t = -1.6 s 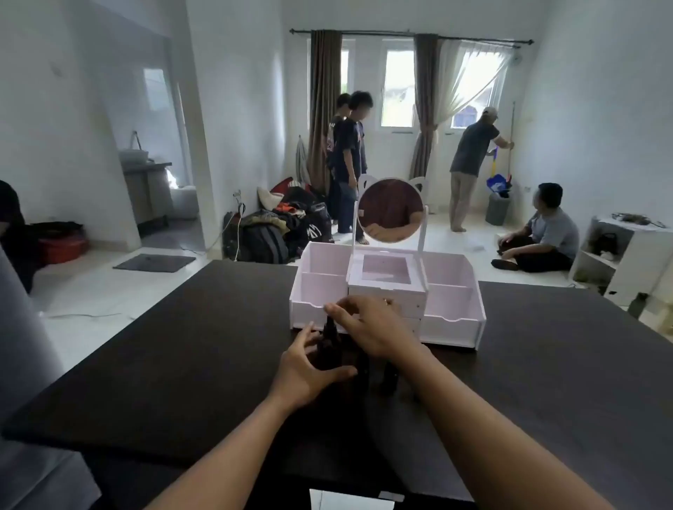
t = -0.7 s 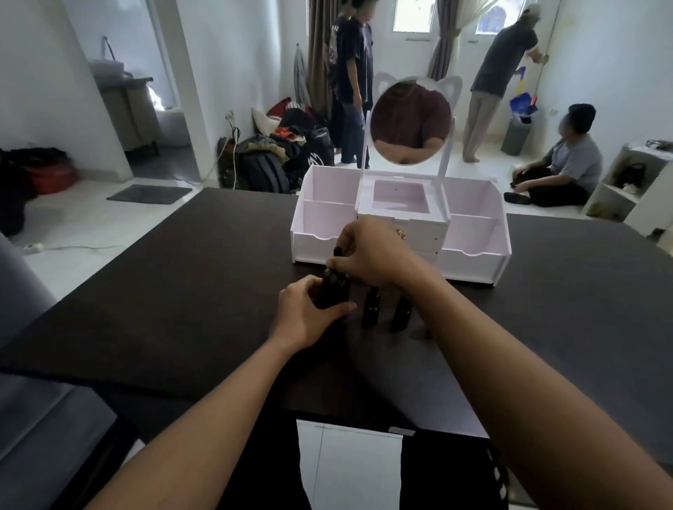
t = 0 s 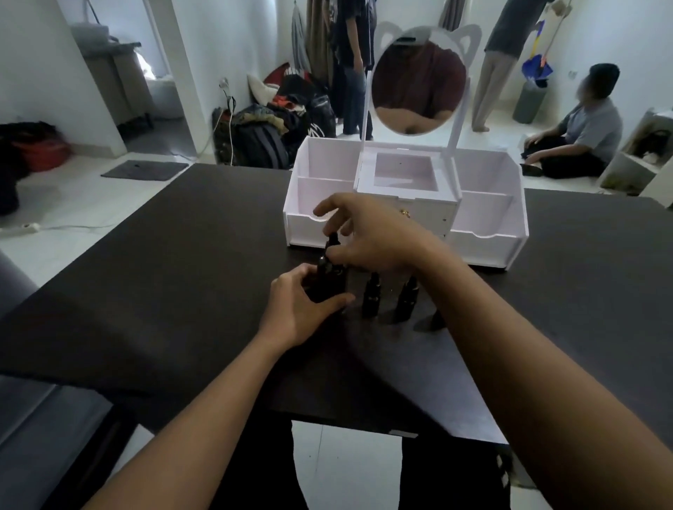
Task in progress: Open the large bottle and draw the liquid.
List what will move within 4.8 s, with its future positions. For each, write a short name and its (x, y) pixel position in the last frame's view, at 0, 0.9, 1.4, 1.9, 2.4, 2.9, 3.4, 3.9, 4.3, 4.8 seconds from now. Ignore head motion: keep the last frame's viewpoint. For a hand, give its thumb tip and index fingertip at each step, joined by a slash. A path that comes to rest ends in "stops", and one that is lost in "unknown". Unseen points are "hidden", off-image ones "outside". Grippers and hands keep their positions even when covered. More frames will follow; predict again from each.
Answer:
large black dropper cap with glass pipette: (333, 246) (333, 242) (332, 242) (333, 233) (347, 192) (374, 177) (410, 246) (401, 212) (378, 196) (331, 239)
right hand: (323, 252)/(314, 211) (318, 246)/(317, 217) (312, 248)/(314, 213) (326, 237)/(309, 208) (337, 184)/(342, 168) (371, 161)/(375, 146) (412, 248)/(423, 242) (403, 217)/(408, 207) (378, 198)/(379, 182) (327, 244)/(315, 210)

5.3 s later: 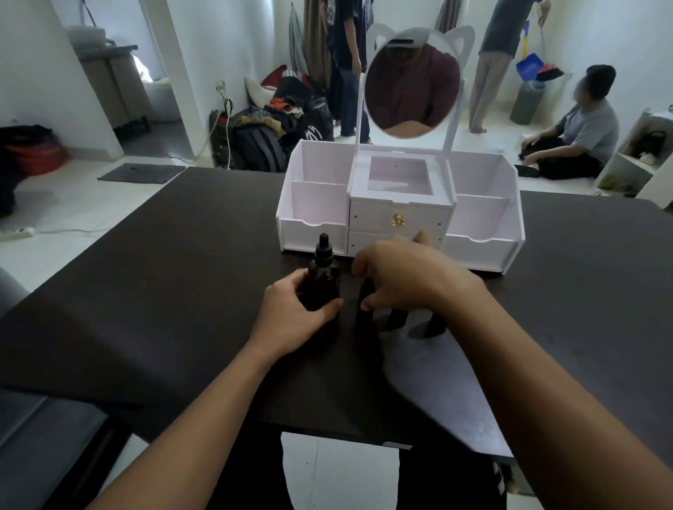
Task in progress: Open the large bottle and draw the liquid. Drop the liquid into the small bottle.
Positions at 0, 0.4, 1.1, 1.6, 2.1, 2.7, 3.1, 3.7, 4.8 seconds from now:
small dark glass bottle: (365, 309) (326, 335) (312, 332) (312, 345) (307, 334) (322, 324) stops
small black dropper cap with glass pipette: (367, 287) (329, 309) (317, 310) hidden hidden (411, 253) (404, 279) (398, 279) (386, 298)
left hand: (342, 303)/(328, 276) (343, 356)/(300, 299) (333, 337)/(316, 323) (330, 347)/(320, 340) (325, 337)/(317, 330) (334, 336)/(319, 314) stops
right hand: (358, 299)/(353, 272) (318, 315)/(319, 295) (316, 311)/(311, 301) (298, 314)/(312, 300) (303, 311)/(318, 281) (407, 250)/(413, 242) (413, 286)/(414, 275) (411, 286)/(413, 272) (415, 272)/(421, 269)

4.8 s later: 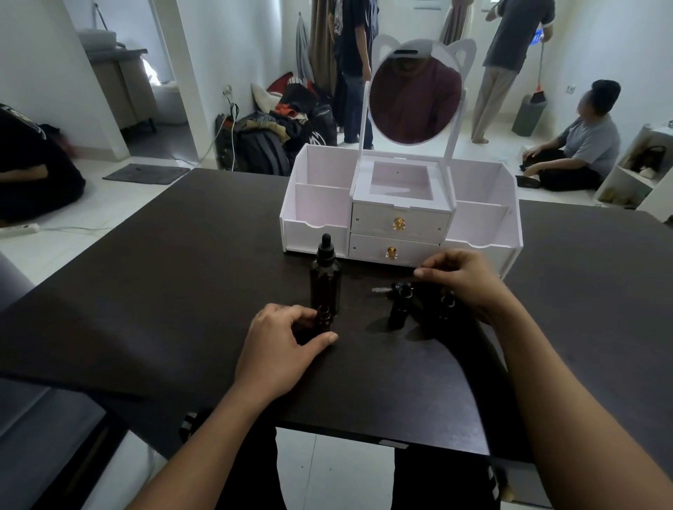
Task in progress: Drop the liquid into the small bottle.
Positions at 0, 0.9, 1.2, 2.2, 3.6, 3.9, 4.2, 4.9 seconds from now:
large black dropper cap with glass pipette: (326, 249) (325, 253) (325, 253) (325, 253) (338, 250) (334, 260) stops
right hand: (414, 275)/(421, 272) (310, 239)/(323, 237) (315, 238)/(327, 247) (312, 238)/(326, 250) (330, 225)/(343, 237) (323, 237)/(337, 247) (323, 238)/(340, 253) (323, 244)/(339, 253)

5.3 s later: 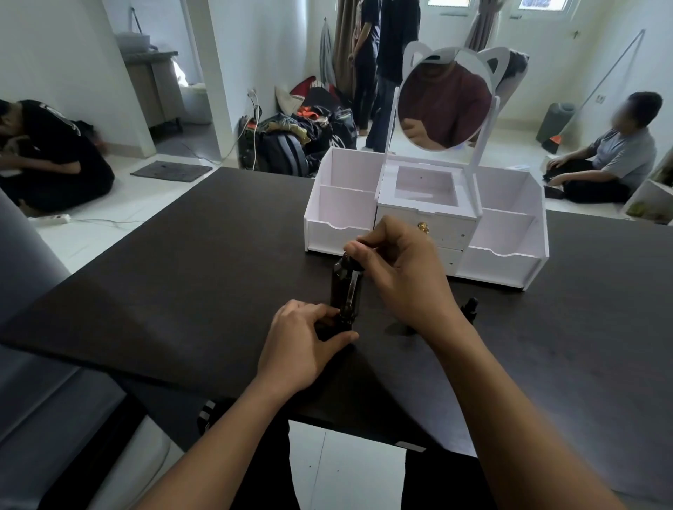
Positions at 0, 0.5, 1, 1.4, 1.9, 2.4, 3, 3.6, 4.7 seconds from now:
large black dropper cap with glass pipette: (355, 263) (367, 234) (369, 204) (361, 205) (347, 253) (347, 257) (347, 256) (347, 256) (371, 208)
right hand: (347, 246)/(361, 250) (362, 215)/(374, 204) (365, 184)/(379, 185) (354, 185)/(367, 186) (337, 237)/(347, 239) (337, 240)/(350, 249) (337, 240)/(349, 253) (337, 241)/(349, 251) (369, 186)/(377, 192)

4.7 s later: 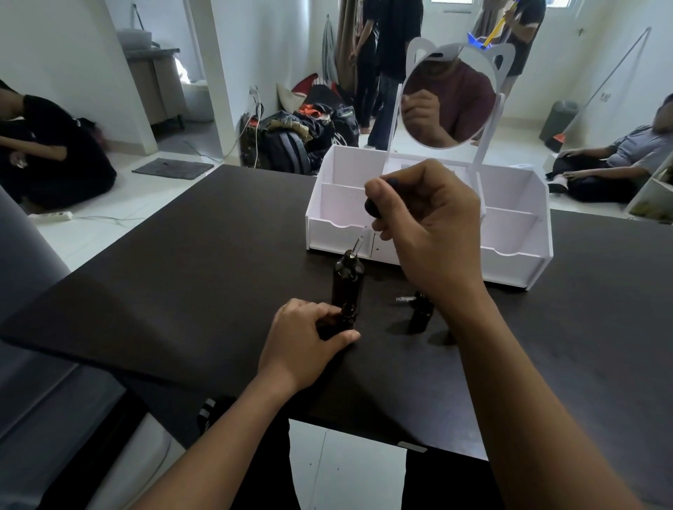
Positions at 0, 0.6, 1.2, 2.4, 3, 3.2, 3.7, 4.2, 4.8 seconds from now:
large black dropper cap with glass pipette: (374, 206) (361, 258) (359, 259) (355, 263) (356, 261) (357, 260) (377, 199) (353, 240) (348, 255)
right hand: (372, 184)/(380, 190) (356, 237)/(365, 242) (351, 241)/(361, 243) (347, 243)/(361, 251) (346, 247)/(359, 246) (350, 241)/(362, 243) (375, 179)/(387, 182) (343, 223)/(357, 227) (340, 238)/(352, 250)

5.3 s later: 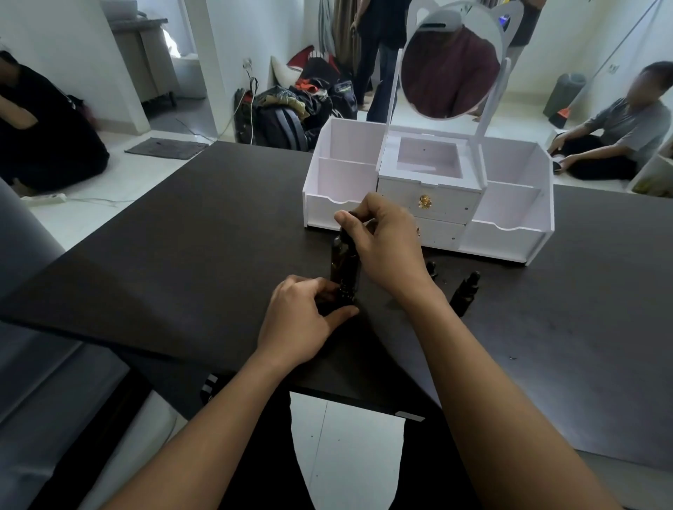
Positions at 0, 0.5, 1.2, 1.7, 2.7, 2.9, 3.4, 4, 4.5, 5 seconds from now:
large black dropper cap with glass pipette: (347, 229) (346, 229) (356, 207) (377, 178) (353, 243) (353, 241) (355, 241) (353, 242) (356, 238) (380, 166)
right hand: (338, 212)/(352, 227) (339, 211)/(352, 227) (349, 185)/(359, 197) (375, 151)/(384, 162) (344, 220)/(363, 237) (339, 224)/(352, 220) (345, 221)/(363, 232) (342, 223)/(360, 231) (346, 216)/(362, 220) (379, 135)/(396, 142)

